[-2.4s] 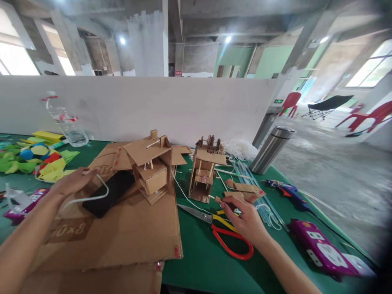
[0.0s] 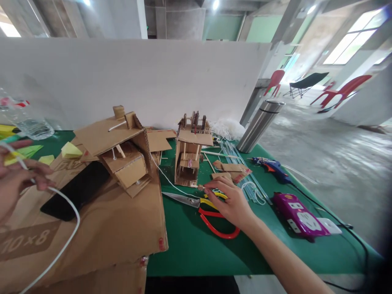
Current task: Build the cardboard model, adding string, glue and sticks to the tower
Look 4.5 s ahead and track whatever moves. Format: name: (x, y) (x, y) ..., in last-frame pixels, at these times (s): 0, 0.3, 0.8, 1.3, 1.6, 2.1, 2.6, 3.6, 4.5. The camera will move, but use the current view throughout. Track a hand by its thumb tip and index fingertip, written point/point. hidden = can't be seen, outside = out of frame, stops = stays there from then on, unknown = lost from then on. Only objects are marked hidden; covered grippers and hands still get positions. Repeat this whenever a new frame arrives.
white charging cable: (85, 206) (83, 204) (78, 197) (106, 196) stops
short stick with cardboard spool: (200, 189) (200, 188) (198, 191) (193, 204) (194, 204) (194, 205) stops
right hand: (207, 189)/(203, 191) (207, 189)/(203, 191) (206, 191)/(203, 192) (202, 204)/(198, 204) (202, 207)/(198, 206) (200, 208)/(196, 207) (199, 208)/(195, 208) (207, 204)/(199, 202) (199, 209)/(196, 210)

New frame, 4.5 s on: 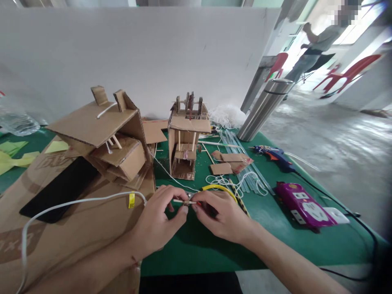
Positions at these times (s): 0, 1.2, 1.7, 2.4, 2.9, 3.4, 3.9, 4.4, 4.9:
white charging cable: (80, 201) (80, 201) (80, 201) (80, 201) (80, 201) (80, 201) (51, 212) (93, 230) hidden
short stick with cardboard spool: (186, 203) (187, 205) (189, 207) (189, 207) (189, 206) (191, 197) (195, 187) (193, 191) (192, 191)
left hand: (181, 205)/(187, 203) (181, 208)/(189, 206) (182, 209)/(190, 208) (184, 210)/(189, 206) (184, 211)/(190, 205) (180, 207)/(183, 192) (142, 210)/(157, 206) (100, 227)/(105, 226) unknown
right hand: (195, 206)/(191, 206) (194, 210)/(191, 212) (194, 210)/(194, 215) (196, 213)/(193, 214) (196, 212)/(193, 213) (200, 200)/(195, 201) (202, 188)/(198, 189) (199, 188)/(196, 189) (196, 185)/(198, 181)

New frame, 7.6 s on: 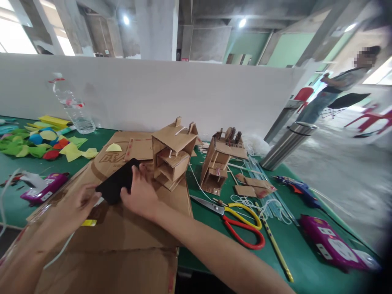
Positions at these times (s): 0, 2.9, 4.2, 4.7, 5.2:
black smartphone: (119, 181) (124, 169) stops
right hand: (124, 189)/(132, 170) (215, 237)/(209, 232) unknown

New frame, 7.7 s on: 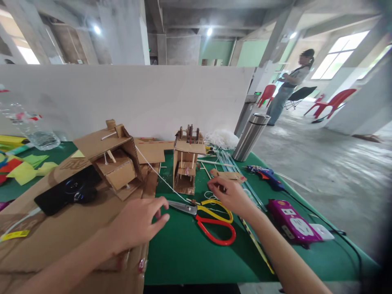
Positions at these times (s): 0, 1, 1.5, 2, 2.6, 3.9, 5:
short stick with cardboard spool: (194, 202) (191, 198) (190, 193) (189, 196) (191, 203) (188, 206) (182, 198)
left hand: (165, 214)/(165, 213) (183, 199)/(184, 198) (183, 194)/(184, 195) (183, 197)/(185, 197) (183, 202)/(184, 203) (185, 209)/(185, 209) (181, 202)/(182, 191)
right hand: (210, 186)/(207, 189) (197, 197)/(197, 200) (197, 195)/(197, 196) (195, 198)/(196, 197) (197, 200)/(195, 204) (192, 206)/(191, 213) unknown

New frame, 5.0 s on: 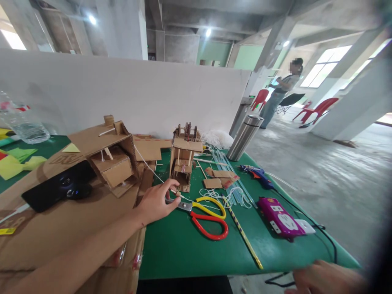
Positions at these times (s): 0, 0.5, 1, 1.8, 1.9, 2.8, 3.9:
short stick with cardboard spool: (178, 194) (175, 196) (177, 203) (183, 204) (184, 204) (182, 197) (170, 184)
narrow cardboard tower model: (184, 157) (184, 157) (184, 157) (184, 157) (184, 157) (184, 157) (170, 156)
small cardboard rectangle: (213, 184) (213, 184) (212, 175) (196, 181) stops
left hand: (177, 198)/(178, 187) (177, 201)/(181, 191) (178, 205)/(180, 203) (186, 205)/(187, 204) (186, 205)/(188, 204) (182, 198)/(189, 192) (163, 156)/(163, 148)

